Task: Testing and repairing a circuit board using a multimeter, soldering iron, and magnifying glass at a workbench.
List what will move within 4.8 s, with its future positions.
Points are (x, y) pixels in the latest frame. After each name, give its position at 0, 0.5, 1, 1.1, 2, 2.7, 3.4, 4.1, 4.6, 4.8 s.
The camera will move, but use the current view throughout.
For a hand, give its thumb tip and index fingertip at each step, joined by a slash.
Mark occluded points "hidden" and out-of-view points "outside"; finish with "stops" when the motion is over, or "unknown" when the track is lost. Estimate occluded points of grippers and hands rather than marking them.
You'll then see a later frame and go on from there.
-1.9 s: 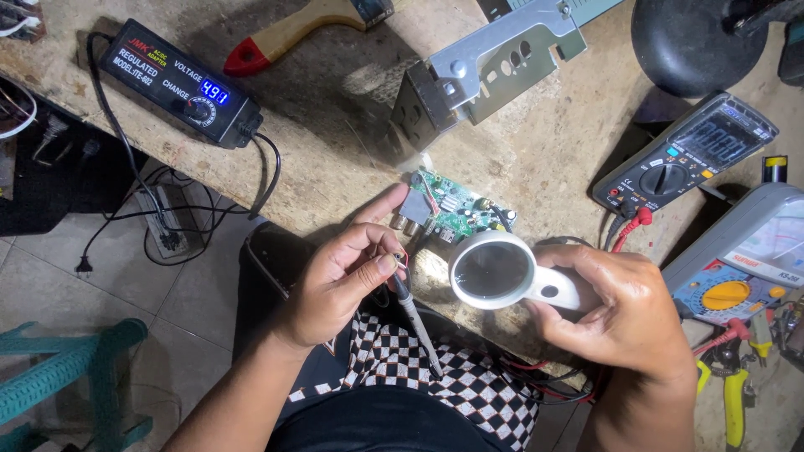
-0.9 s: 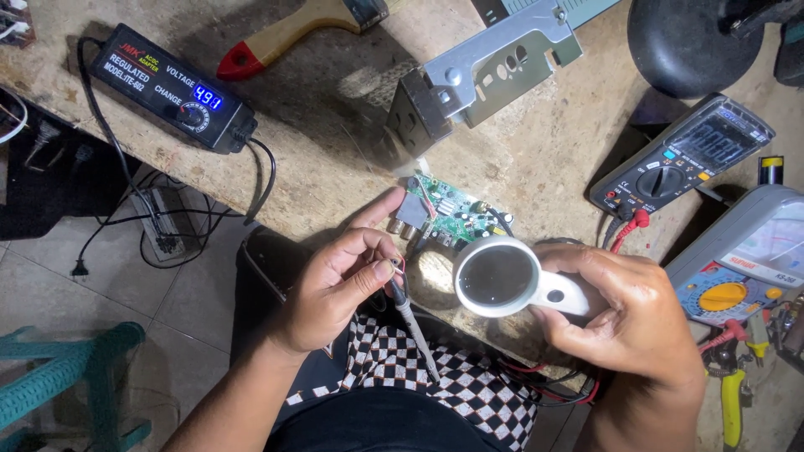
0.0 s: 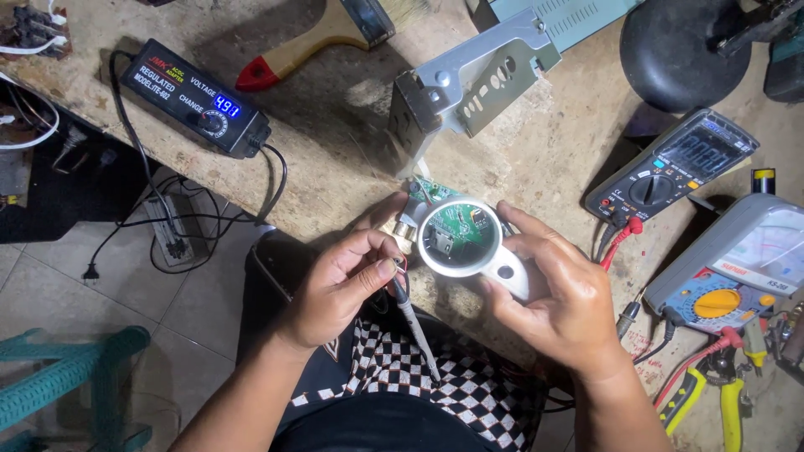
white magnifying glass: (475, 249) (474, 252) (470, 249) (470, 250) (469, 248) (469, 248) (473, 251) (556, 167) (536, 171) (537, 173)
grey multimeter probe with black lead: (415, 326) (412, 328) (415, 328) (416, 329) (416, 329) (417, 330) (416, 330) (403, 342) (411, 366) (414, 375)
thin cable with bare wire ends: (401, 266) (400, 266) (402, 266) (401, 267) (400, 266) (400, 267) (400, 268) (398, 273) (407, 318) (433, 331)
left hand: (394, 267)/(399, 268) (394, 267)/(398, 270) (394, 264)/(398, 267) (393, 265)/(398, 269) (392, 266)/(398, 267) (392, 266)/(399, 266) (393, 267)/(409, 214) (385, 270)/(388, 269) (398, 312)/(403, 309) (424, 329)/(429, 323)
right hand: (481, 283)/(504, 246) (477, 289)/(502, 248) (475, 288)/(497, 248) (475, 288)/(497, 248) (475, 285)/(495, 247) (476, 285)/(500, 248) (479, 291)/(506, 252) (550, 219)/(591, 197) (548, 247)/(565, 237) (424, 368)/(438, 364)

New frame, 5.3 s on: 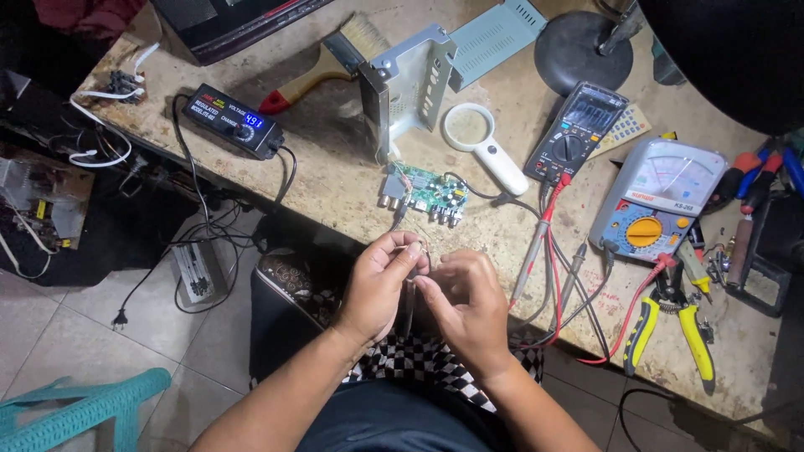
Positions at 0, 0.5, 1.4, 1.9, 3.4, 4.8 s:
grey multimeter probe with black lead: (408, 308) (437, 300) (567, 265) stops
thin cable with bare wire ends: (423, 251) (423, 244) (437, 254) (438, 255) (441, 254) (448, 260)
left hand: (417, 249)/(420, 245) (416, 246)/(420, 243) (435, 252)/(437, 246) (433, 248)/(436, 242) (436, 246)/(439, 244) (441, 257)/(443, 254)
right hand: (420, 282)/(440, 274) (436, 320)/(443, 321) (436, 263)/(440, 248) (447, 252)/(442, 254) (451, 251)/(451, 255) (455, 260)/(449, 258)

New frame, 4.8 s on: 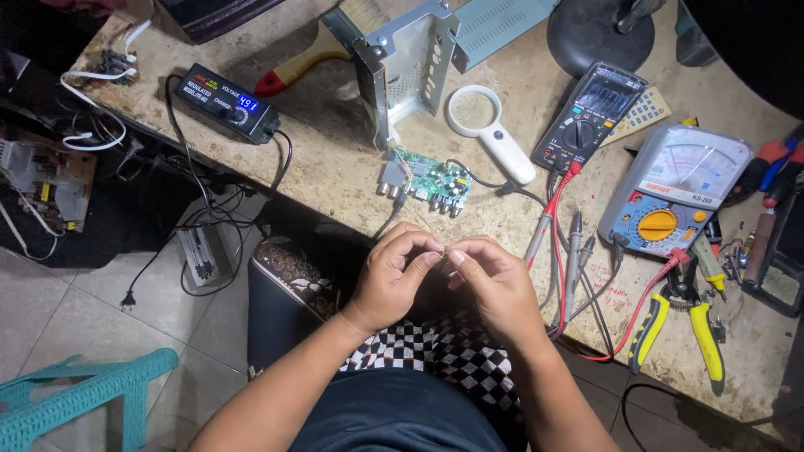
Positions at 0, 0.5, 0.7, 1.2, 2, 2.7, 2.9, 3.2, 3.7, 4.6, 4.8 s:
silver metal chassis: (406, 72) (406, 72) (406, 72) (406, 72) (406, 72) (406, 72) (406, 72) (406, 72) (391, 76) (375, 93) (372, 94)
left hand: (439, 251)/(441, 248) (437, 251)/(438, 248) (437, 253)/(439, 250) (434, 248)/(434, 244) (419, 247)/(421, 241) (425, 252)/(426, 246) (429, 255)/(429, 248) (432, 253)/(433, 245) (429, 248)/(440, 254) (436, 249)/(446, 250) (427, 250)/(435, 254)
right hand: (454, 254)/(448, 252) (457, 250)/(451, 250) (456, 253)/(451, 253) (459, 250)/(455, 252) (449, 245)/(446, 244) (449, 252)/(451, 255) (451, 252)/(454, 254) (455, 240)/(450, 245) (351, 88)/(372, 46) (364, 135)/(365, 76) (377, 145)/(380, 84)

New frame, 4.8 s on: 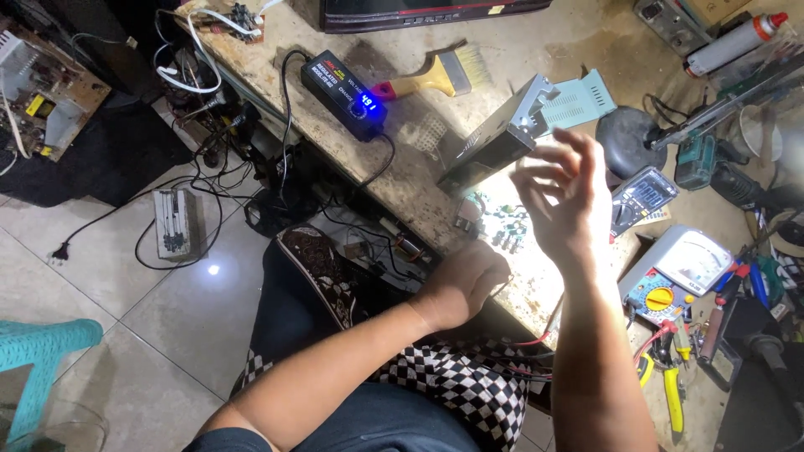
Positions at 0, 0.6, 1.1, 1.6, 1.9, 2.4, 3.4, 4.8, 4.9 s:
right hand: (518, 175)/(551, 131) (497, 277)/(495, 270) (517, 270)/(512, 267) (522, 274)/(514, 273) (519, 275)/(513, 270) (518, 275)/(514, 279) (516, 276)/(514, 281) stops

